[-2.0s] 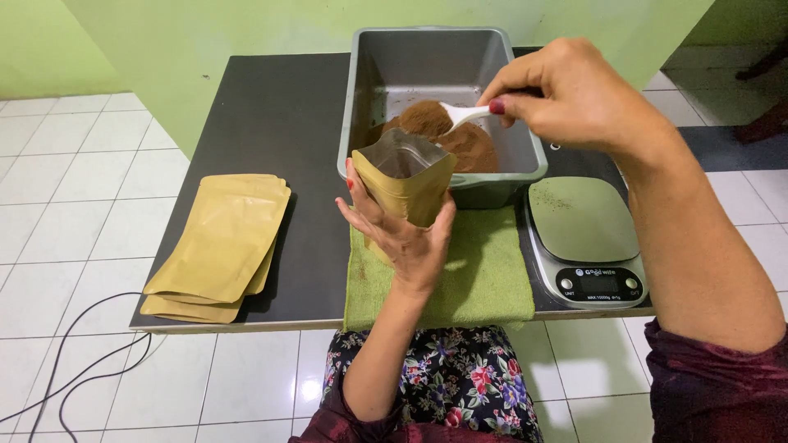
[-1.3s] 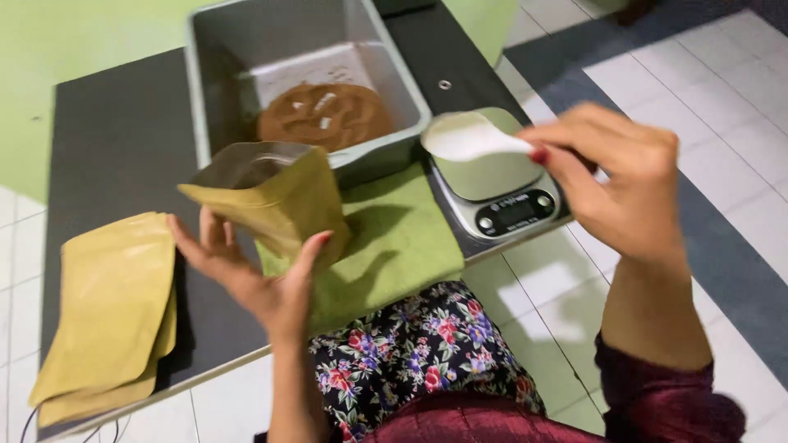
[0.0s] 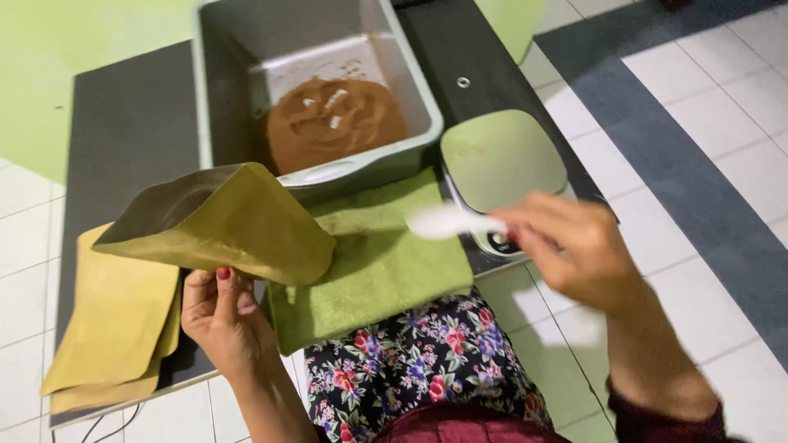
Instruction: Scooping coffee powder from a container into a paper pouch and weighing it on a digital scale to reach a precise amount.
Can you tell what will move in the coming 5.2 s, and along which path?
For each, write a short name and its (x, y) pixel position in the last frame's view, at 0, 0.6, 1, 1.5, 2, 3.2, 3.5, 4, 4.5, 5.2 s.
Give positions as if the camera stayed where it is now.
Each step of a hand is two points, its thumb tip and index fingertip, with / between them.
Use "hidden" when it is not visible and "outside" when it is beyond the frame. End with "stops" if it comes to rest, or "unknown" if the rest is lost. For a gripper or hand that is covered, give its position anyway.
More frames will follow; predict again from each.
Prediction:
open kraft paper pouch: (236, 228) (212, 262) (258, 240) (298, 215) (295, 216) (285, 208) (275, 178) (514, 95) (525, 103) (515, 119)
white plastic spoon: (458, 221) (320, 101) (327, 96) (338, 53) (318, 94) (337, 90) (466, 285) (417, 332) (417, 324) (429, 328)
left hand: (223, 273)/(217, 272) (195, 303)/(190, 293) (235, 280)/(231, 269) (270, 248)/(269, 241) (266, 249)/(267, 243) (258, 242)/(254, 236) (255, 227)/(250, 222) (455, 138)/(452, 131) (482, 134)/(478, 130) (393, 258)/(391, 245)
right hand: (515, 230)/(486, 222) (348, 97)/(349, 90) (355, 87)/(344, 99) (393, 38)/(370, 51) (379, 71)/(347, 84) (430, 105)/(379, 91) (511, 292)/(494, 283) (446, 340)/(433, 336) (448, 334)/(437, 327) (449, 333)/(442, 329)

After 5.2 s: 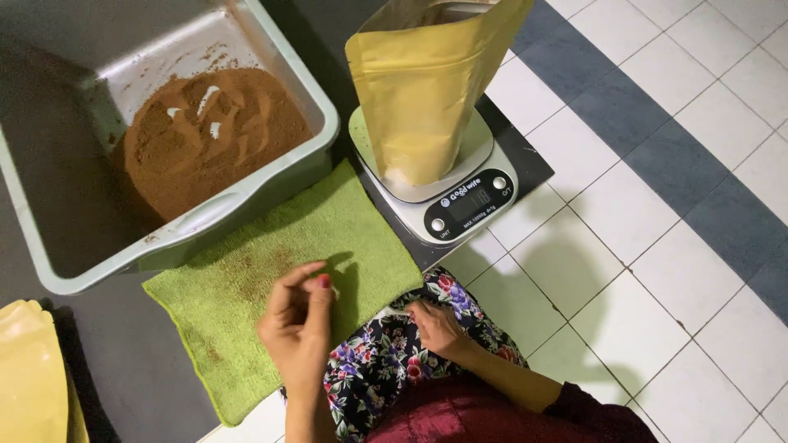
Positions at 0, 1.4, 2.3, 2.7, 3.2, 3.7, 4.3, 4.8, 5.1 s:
open kraft paper pouch: (421, 92) (421, 92) (410, 94) (261, 190) (180, 261) (208, 253) (202, 256) (210, 253) (185, 276)
white plastic spoon: (396, 313) (387, 307) (390, 305) (382, 304) (396, 316) (420, 159) (307, 123) (243, 104) (222, 121)
left hand: (326, 281)/(319, 267) (377, 204)/(342, 158) (372, 165)/(381, 164) (248, 256)/(248, 258) (188, 314)/(182, 307) (211, 319)/(197, 304) (188, 322)/(189, 316) (186, 323)/(191, 316) (159, 341)/(103, 346)
right hand: (418, 311)/(409, 309) (415, 309)/(403, 305) (428, 298)/(412, 314) (412, 305)/(403, 303) (428, 311)/(418, 316) (482, 172)/(457, 158) (257, 58)/(254, 62) (254, 121)/(266, 110) (254, 102)/(252, 119)

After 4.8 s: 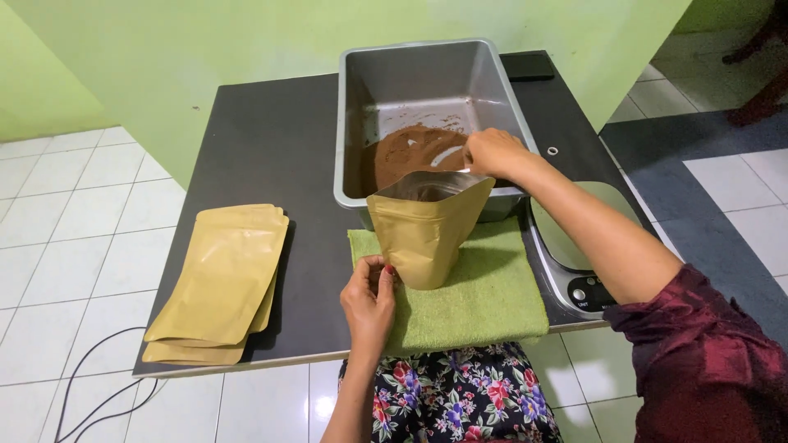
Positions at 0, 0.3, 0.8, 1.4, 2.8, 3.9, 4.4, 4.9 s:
open kraft paper pouch: (426, 229) (427, 229) (422, 223) (421, 212) (475, 197) (639, 169) stops
white plastic spoon: (465, 158) (457, 161) (480, 113) (477, 133) (461, 380) (452, 380) stops
left hand: (385, 266)/(390, 264) (387, 261)/(362, 246) (484, 228)/(354, 222) (473, 206)/(373, 217) (425, 202)/(418, 206) (545, 209)/(536, 182) (438, 275)/(438, 264) (447, 280)/(442, 267)
right hand: (466, 170)/(476, 167) (485, 157)/(475, 167) (532, 110)/(514, 123) (547, 125)/(523, 139) (496, 394)/(485, 392) (482, 396)/(474, 390) stops

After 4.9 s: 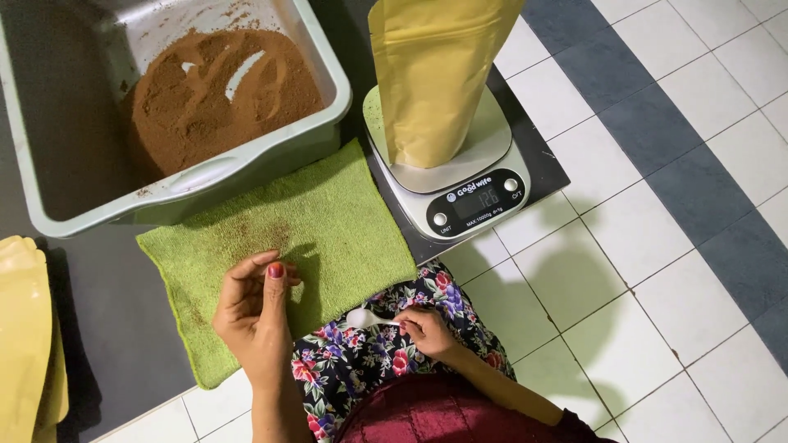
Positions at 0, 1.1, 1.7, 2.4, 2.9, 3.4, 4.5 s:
open kraft paper pouch: (433, 74) (433, 74) (433, 74) (433, 74) (433, 74) (433, 74) (460, 80)
white plastic spoon: (372, 319) (381, 308) (182, 44) (193, 73) outside outside outside
left hand: (282, 270)/(272, 254) (247, 277)/(232, 259) (250, 286)/(240, 270) (245, 290)/(234, 272) (247, 281)/(235, 263) (246, 278)/(232, 259) (406, 47)/outside
right hand: (402, 324)/(393, 323) (451, 298)/(428, 294) (237, 44)/(241, 34) (226, 57)/(223, 71) outside outside outside

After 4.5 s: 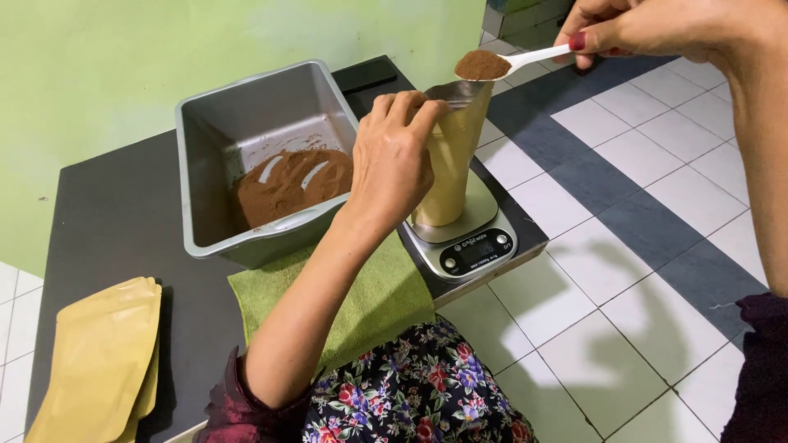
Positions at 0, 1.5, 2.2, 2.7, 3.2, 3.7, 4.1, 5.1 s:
open kraft paper pouch: (448, 154) (439, 162) (439, 162) (439, 162) (439, 162) (439, 162) (439, 162) (293, 262)
white plastic spoon: (511, 62) (516, 275) (407, 387) (409, 384) (412, 382) (410, 383) (407, 374) (481, 335)
left hand: (417, 137)/(440, 108) (326, 286)/(309, 250) (317, 327)/(300, 301) (318, 326)/(302, 303) (318, 327)/(306, 306) (321, 320)/(310, 298) (410, 230)/(391, 190) (279, 305)/(272, 309)
right hand: (582, 48)/(560, 56) (568, 291)/(552, 278) (435, 396)/(429, 393) (434, 394)/(429, 391) (435, 392)/(429, 389) (433, 392)/(429, 391) (434, 388)/(430, 387) (512, 325)/(506, 324)

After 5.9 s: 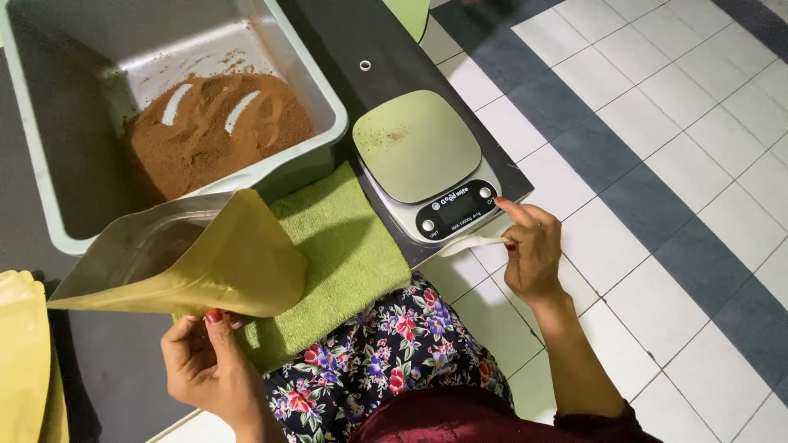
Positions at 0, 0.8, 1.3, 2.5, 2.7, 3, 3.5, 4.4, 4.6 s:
open kraft paper pouch: (203, 261) (196, 272) (197, 276) (191, 283) (192, 281) (220, 207) (401, 87) (432, 107) (432, 107)
white plastic spoon: (468, 244) (452, 231) (463, 273) (374, 344) (375, 342) (374, 339) (377, 334) (373, 341) (374, 340)
left hand: (213, 314)/(201, 316) (211, 322)/(202, 321) (212, 323)/(201, 323) (218, 321)/(210, 323) (217, 324)/(209, 327) (243, 292)/(233, 295) (383, 161)/(382, 161) (270, 298)/(267, 291) (274, 297)/(267, 290)
right hand: (505, 232)/(502, 237) (490, 213)/(487, 224) (501, 251)/(493, 256) (407, 333)/(403, 338) (408, 332)/(403, 338) (409, 330)/(402, 336) (412, 327)/(403, 324) (407, 331)/(401, 337) (408, 333)/(401, 338)

